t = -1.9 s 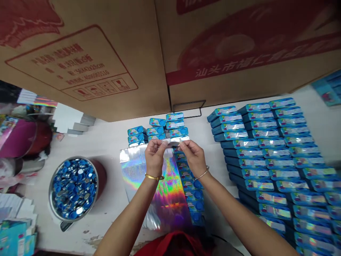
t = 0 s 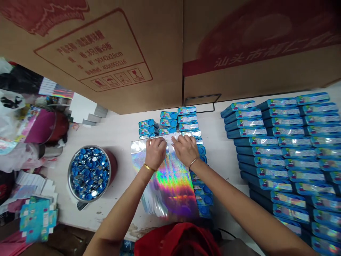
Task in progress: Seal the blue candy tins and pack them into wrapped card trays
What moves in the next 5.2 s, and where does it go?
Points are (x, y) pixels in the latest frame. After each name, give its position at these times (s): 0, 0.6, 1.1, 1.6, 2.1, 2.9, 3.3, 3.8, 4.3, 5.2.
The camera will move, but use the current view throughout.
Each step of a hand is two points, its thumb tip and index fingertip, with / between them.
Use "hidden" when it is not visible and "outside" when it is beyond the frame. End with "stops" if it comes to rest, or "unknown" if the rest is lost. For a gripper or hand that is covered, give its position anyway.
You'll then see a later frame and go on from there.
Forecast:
holographic seal strip: hidden (194, 156) (200, 149) (198, 150) stops
holographic seal strip: hidden hidden hidden hidden hidden hidden hidden (191, 181) (203, 159) (202, 160)
left hand: (166, 147)/(168, 146) (186, 153)/(181, 156) (193, 150)/(193, 151) (193, 149)/(188, 144) (158, 137)/(160, 134) (160, 138)/(161, 137) (161, 153)/(161, 153) (185, 181)/(178, 182) (195, 161)/(195, 163) (157, 142)/(159, 136)
right hand: (173, 144)/(171, 138) (203, 154)/(203, 162) (209, 147)/(210, 152) (209, 155)/(204, 150) (168, 148)/(167, 140) (168, 148)/(167, 140) (168, 148)/(167, 140) (202, 183)/(200, 188) (216, 159)/(215, 164) (181, 154)/(178, 144)

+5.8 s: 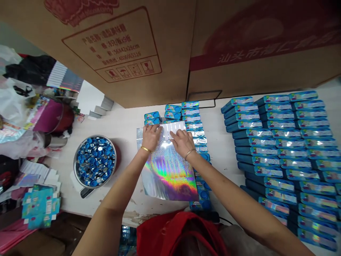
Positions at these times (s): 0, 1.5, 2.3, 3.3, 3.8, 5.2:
holographic sticker sheet: (168, 162) (166, 156) (170, 161) (169, 166) (168, 165) (162, 155)
left hand: (161, 132)/(164, 130) (200, 156)/(200, 158) (162, 131)/(164, 127) (156, 129)/(153, 131) (152, 131)/(155, 130) (194, 176)/(189, 180)
right hand: (171, 140)/(170, 133) (216, 154)/(215, 159) (185, 142)/(182, 134) (162, 130)/(160, 124) (155, 123)/(156, 128) (209, 177)/(208, 182)

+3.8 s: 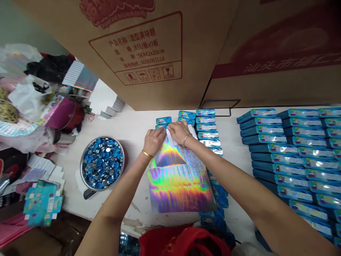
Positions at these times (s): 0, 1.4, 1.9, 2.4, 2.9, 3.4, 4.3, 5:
holographic sticker sheet: (178, 173) (175, 162) (175, 162) (175, 162) (174, 167) (174, 167) (175, 161) (175, 161)
holographic seal strip: hidden (218, 191) (223, 176) (219, 175) hidden hidden (220, 177) (220, 177)
holographic seal strip: hidden hidden hidden hidden hidden hidden (212, 213) (228, 192)
left hand: (165, 135)/(168, 135) (211, 190)/(206, 193) (218, 177)/(216, 179) (218, 178)/(211, 171) (156, 129)/(159, 127) (159, 135)/(163, 133) (206, 207)/(196, 206) (220, 191)/(219, 194)
right hand: (169, 128)/(169, 132) (231, 193)/(228, 198) (236, 178)/(232, 180) (236, 186)/(228, 175) (173, 144)/(170, 136) (171, 143)/(169, 137) (229, 211)/(223, 212) (243, 195)/(238, 200)

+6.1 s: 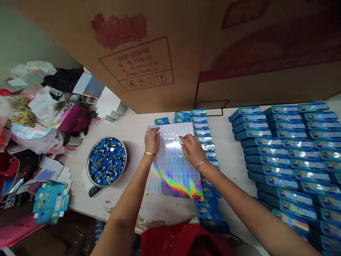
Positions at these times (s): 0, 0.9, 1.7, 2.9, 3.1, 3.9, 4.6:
holographic sticker sheet: (173, 161) (176, 163) (175, 166) (181, 172) (182, 173) stops
left hand: (160, 134)/(163, 130) (156, 128)/(157, 128) (154, 130)/(155, 130) (160, 149)/(160, 142) (160, 143)/(160, 136) (163, 141)/(161, 134) (160, 138)/(162, 134)
right hand: (183, 144)/(179, 138) (165, 133)/(163, 125) (159, 129)/(160, 130) (161, 132)/(164, 136) stops

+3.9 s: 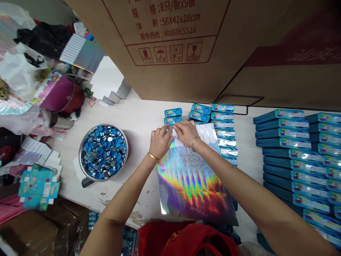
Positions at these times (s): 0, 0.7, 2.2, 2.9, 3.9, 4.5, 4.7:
holographic sticker sheet: (194, 178) (194, 179) (191, 197) (180, 197) (175, 181) (175, 168) (175, 168)
holographic seal strip: hidden hidden hidden hidden (141, 188) (192, 234) (231, 245)
holographic seal strip: hidden hidden hidden outside (126, 188) (162, 209) (203, 210)
left hand: (175, 137)/(173, 128) (171, 133)/(173, 128) (176, 167)/(181, 158) outside (146, 193)/(117, 207) (185, 249)/(160, 201) (219, 245)/(200, 205)
right hand: (174, 127)/(175, 131) (174, 126)/(175, 131) (181, 163)/(185, 170) (203, 186)/(195, 186) (167, 152)/(172, 158) (204, 234)/(198, 223) (248, 253)/(241, 246)

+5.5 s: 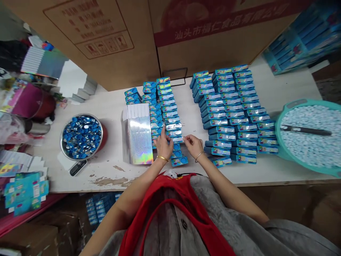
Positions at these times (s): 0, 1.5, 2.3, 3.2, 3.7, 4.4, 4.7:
holographic sticker sheet: (139, 134) (139, 134) (139, 134) (130, 143) (126, 143) (124, 142) (119, 141)
holographic seal strip: (165, 126) (179, 149) (176, 147) (158, 148) (147, 149) stops
holographic seal strip: hidden hidden hidden hidden (97, 128) (98, 124) (79, 127)
left hand: (170, 140)/(164, 126) (173, 149)/(170, 151) (170, 148)/(164, 144) (117, 116)/(113, 121) (98, 121)/(102, 124) (100, 128)/(102, 126) (78, 127)/(75, 121)
right hand: (184, 139)/(184, 142) (184, 147)/(184, 152) (182, 148)/(180, 148) (133, 121)/(131, 115) (109, 123)/(111, 123) (100, 117)/(108, 124) (105, 114)/(108, 118)

